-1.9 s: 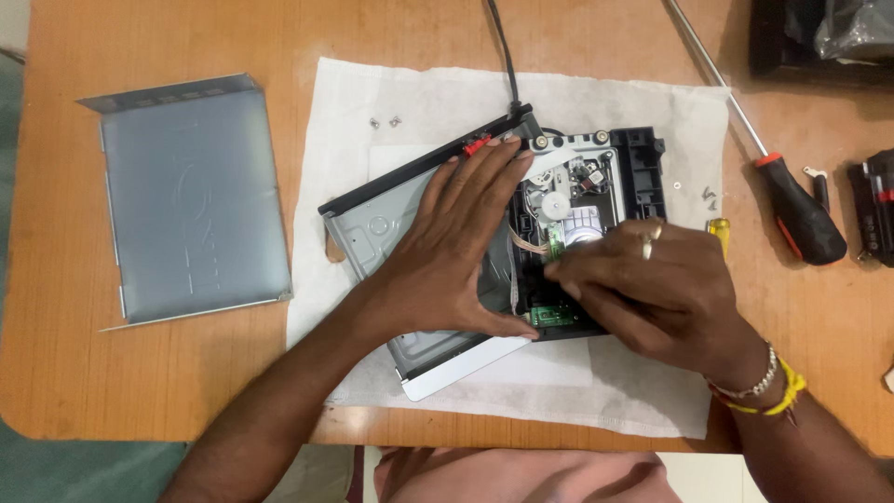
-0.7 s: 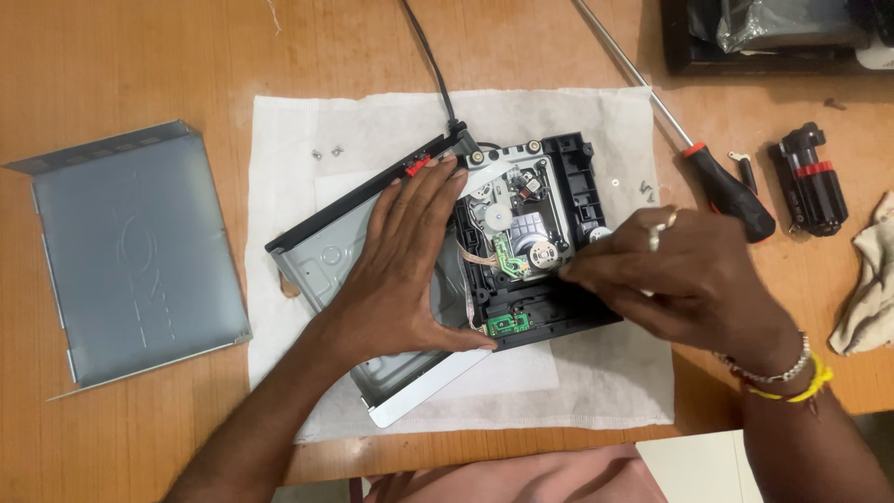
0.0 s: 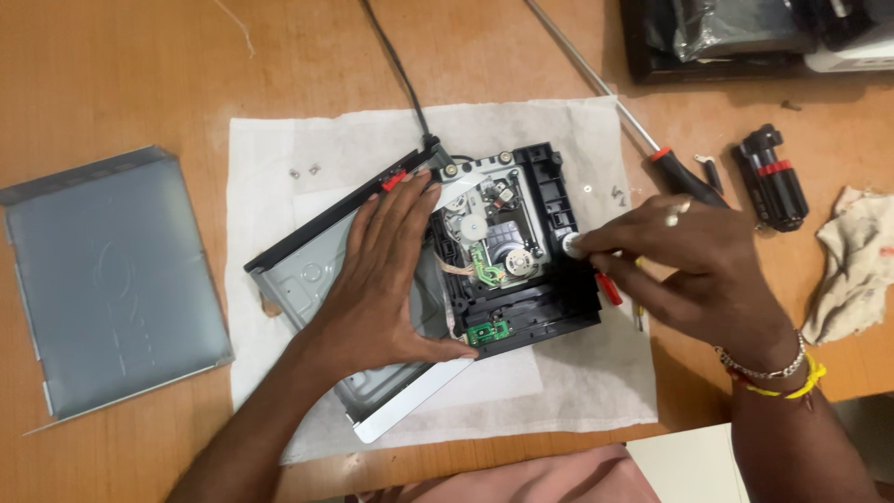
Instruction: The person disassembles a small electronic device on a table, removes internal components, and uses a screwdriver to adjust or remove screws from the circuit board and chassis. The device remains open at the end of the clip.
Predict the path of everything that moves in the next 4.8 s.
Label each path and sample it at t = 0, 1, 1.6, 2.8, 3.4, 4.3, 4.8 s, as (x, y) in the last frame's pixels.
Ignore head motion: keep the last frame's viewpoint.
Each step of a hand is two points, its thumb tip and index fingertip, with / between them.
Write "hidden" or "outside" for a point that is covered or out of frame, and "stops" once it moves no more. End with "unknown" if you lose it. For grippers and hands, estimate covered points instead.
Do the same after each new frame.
small black cleaning brush: (583, 253) (586, 258) (562, 237) (576, 201) (570, 189) (561, 176) (547, 167)
right hand: (591, 257)/(578, 245) (615, 255)/(604, 242) (591, 245)/(571, 231) (592, 201)/(580, 187) (589, 182)/(581, 165) (580, 177)/(571, 161) (561, 175)/(551, 155)

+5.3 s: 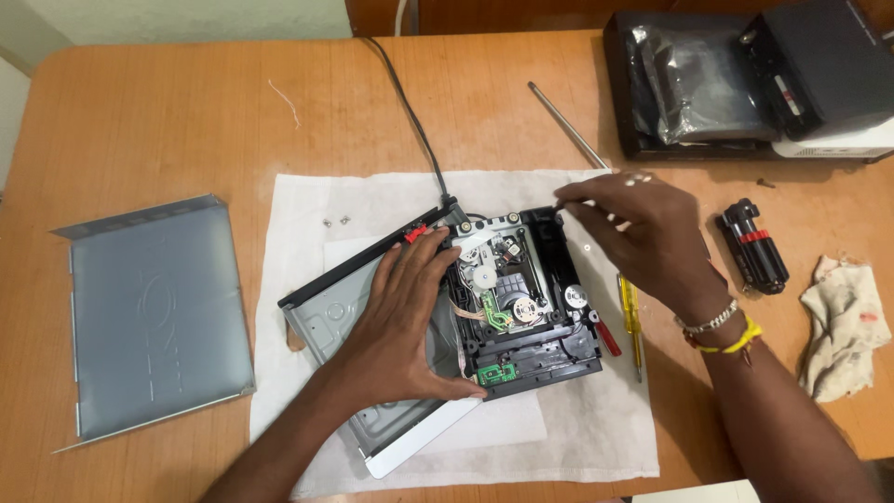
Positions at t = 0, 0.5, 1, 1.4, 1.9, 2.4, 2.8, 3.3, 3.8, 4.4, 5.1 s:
small black cleaning brush: (559, 207) (555, 201) (543, 232) (559, 230) (547, 231) (542, 233) (555, 261) (546, 291) (550, 259) (541, 219) (542, 220)
right hand: (568, 211)/(561, 193) (565, 203)/(558, 188) (554, 237)/(546, 222) (570, 233)/(567, 213) (557, 238)/(554, 229) (554, 237)/(552, 228) (565, 264)/(563, 253) (557, 301)/(562, 290) (567, 260)/(552, 246) (554, 220)/(547, 209) (556, 226)/(551, 211)

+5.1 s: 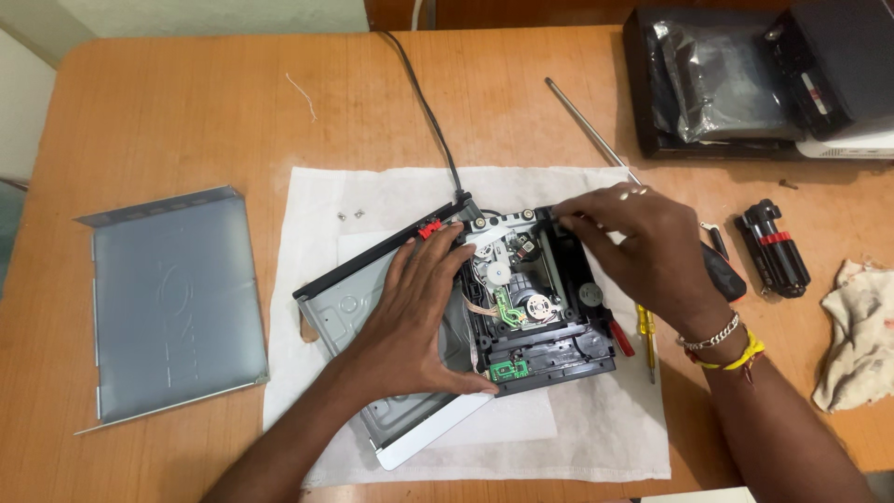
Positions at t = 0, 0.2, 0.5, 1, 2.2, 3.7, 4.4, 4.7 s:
small black cleaning brush: (556, 218) (543, 219) (516, 216) (553, 207) (568, 282) (529, 334) (525, 329) (511, 329)
right hand: (570, 223)/(565, 209) (559, 223)/(552, 212) (535, 221)/(527, 206) (563, 211)/(557, 195) (582, 293)/(567, 272) (555, 344)/(533, 329) (544, 332)/(527, 316) (530, 332)/(510, 318)

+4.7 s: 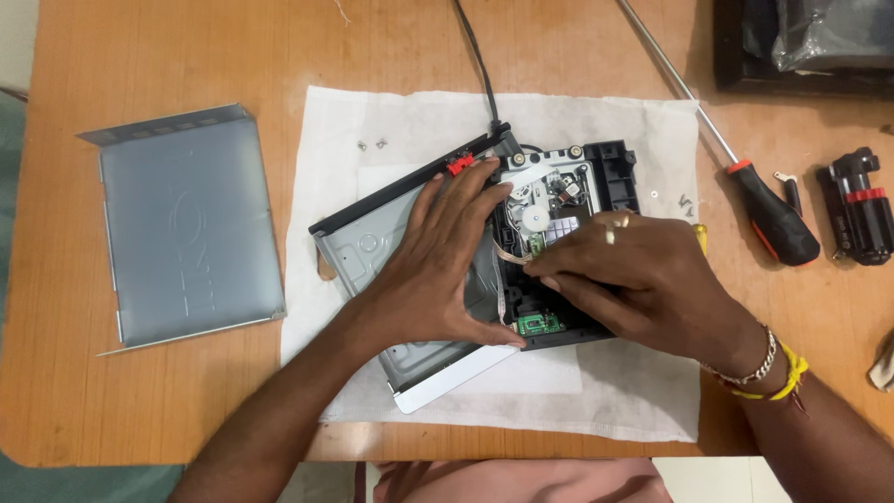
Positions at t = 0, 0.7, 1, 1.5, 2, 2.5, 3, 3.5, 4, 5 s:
small black cleaning brush: (536, 277) (530, 261) (551, 243) (558, 231) (587, 224) (521, 216) (524, 216) (518, 199) (524, 210) (559, 235)
left hand: (521, 351)/(505, 182) (520, 350)/(504, 185) (518, 352)/(504, 184) (517, 350)/(502, 184) (517, 350)/(502, 185) (522, 346)/(503, 182) (525, 350)/(492, 168) (525, 350)/(488, 166) (527, 348)/(492, 166) (517, 293)/(512, 242)
right hand: (557, 281)/(536, 265) (550, 263)/(535, 247) (571, 246)/(554, 227) (579, 232)/(566, 214) (614, 227)/(603, 208) (541, 224)/(528, 205) (542, 222)/(527, 206) (546, 198)/(535, 180) (547, 215)/(532, 198) (580, 232)/(572, 215)

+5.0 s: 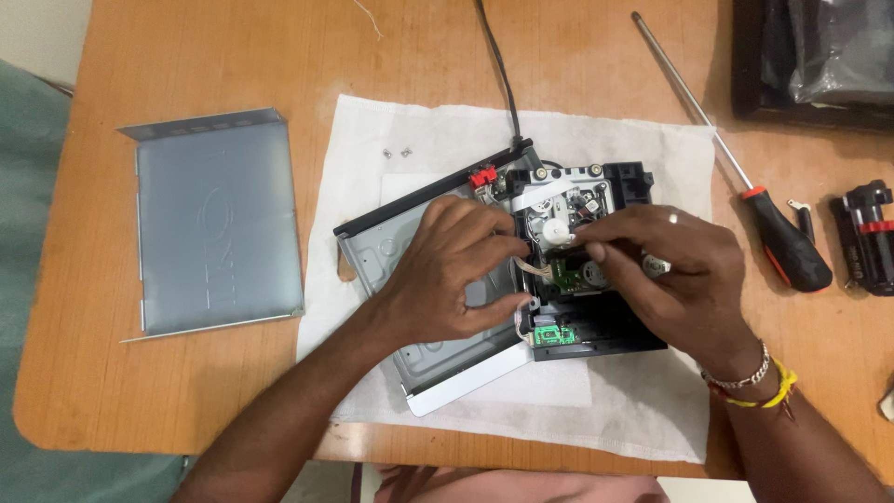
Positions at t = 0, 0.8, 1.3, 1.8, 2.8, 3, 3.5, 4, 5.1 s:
small black cleaning brush: (573, 249) (553, 262) (586, 205) (582, 196) (640, 202) (627, 190) (636, 203) (639, 205) (641, 242)
left hand: (528, 304)/(525, 253) (527, 319)/(516, 263) (508, 278)/(507, 262) (526, 304)/(521, 233) (512, 351)/(522, 219) (510, 355)/(529, 227) (510, 355)/(536, 257) stops
right hand: (593, 246)/(587, 229) (581, 267)/(570, 249) (606, 211)/(600, 190) (598, 201)/(592, 179) (659, 193)/(654, 170) (638, 201)/(632, 179) (648, 203)/(644, 185) (658, 205)/(652, 188) (655, 239)/(646, 228)

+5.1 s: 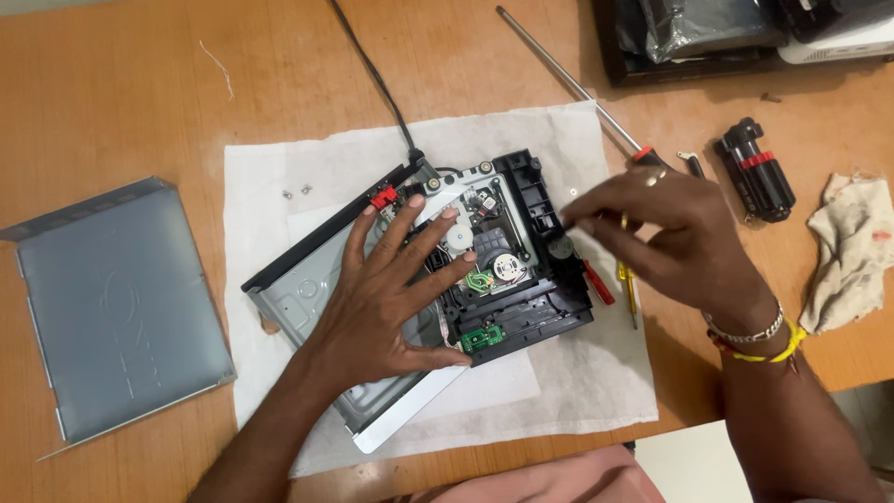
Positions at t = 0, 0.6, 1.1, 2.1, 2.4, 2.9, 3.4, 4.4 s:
small black cleaning brush: (564, 228) (594, 271) (552, 325) (519, 332) (518, 323) (519, 344) (595, 308) (605, 276)
left hand: (472, 370)/(473, 263) (471, 371)/(473, 259) (479, 369)/(481, 258) (498, 368)/(496, 242) (498, 382)/(497, 240) (495, 374)/(496, 243) (488, 367)/(482, 246) (471, 371)/(468, 250)
right hand: (577, 222)/(565, 214) (632, 276)/(625, 263) (575, 340)/(569, 332) (547, 336)/(535, 329) (542, 333)/(530, 320) (549, 358)/(539, 344) (609, 307)/(600, 293) (642, 274)/(632, 261)

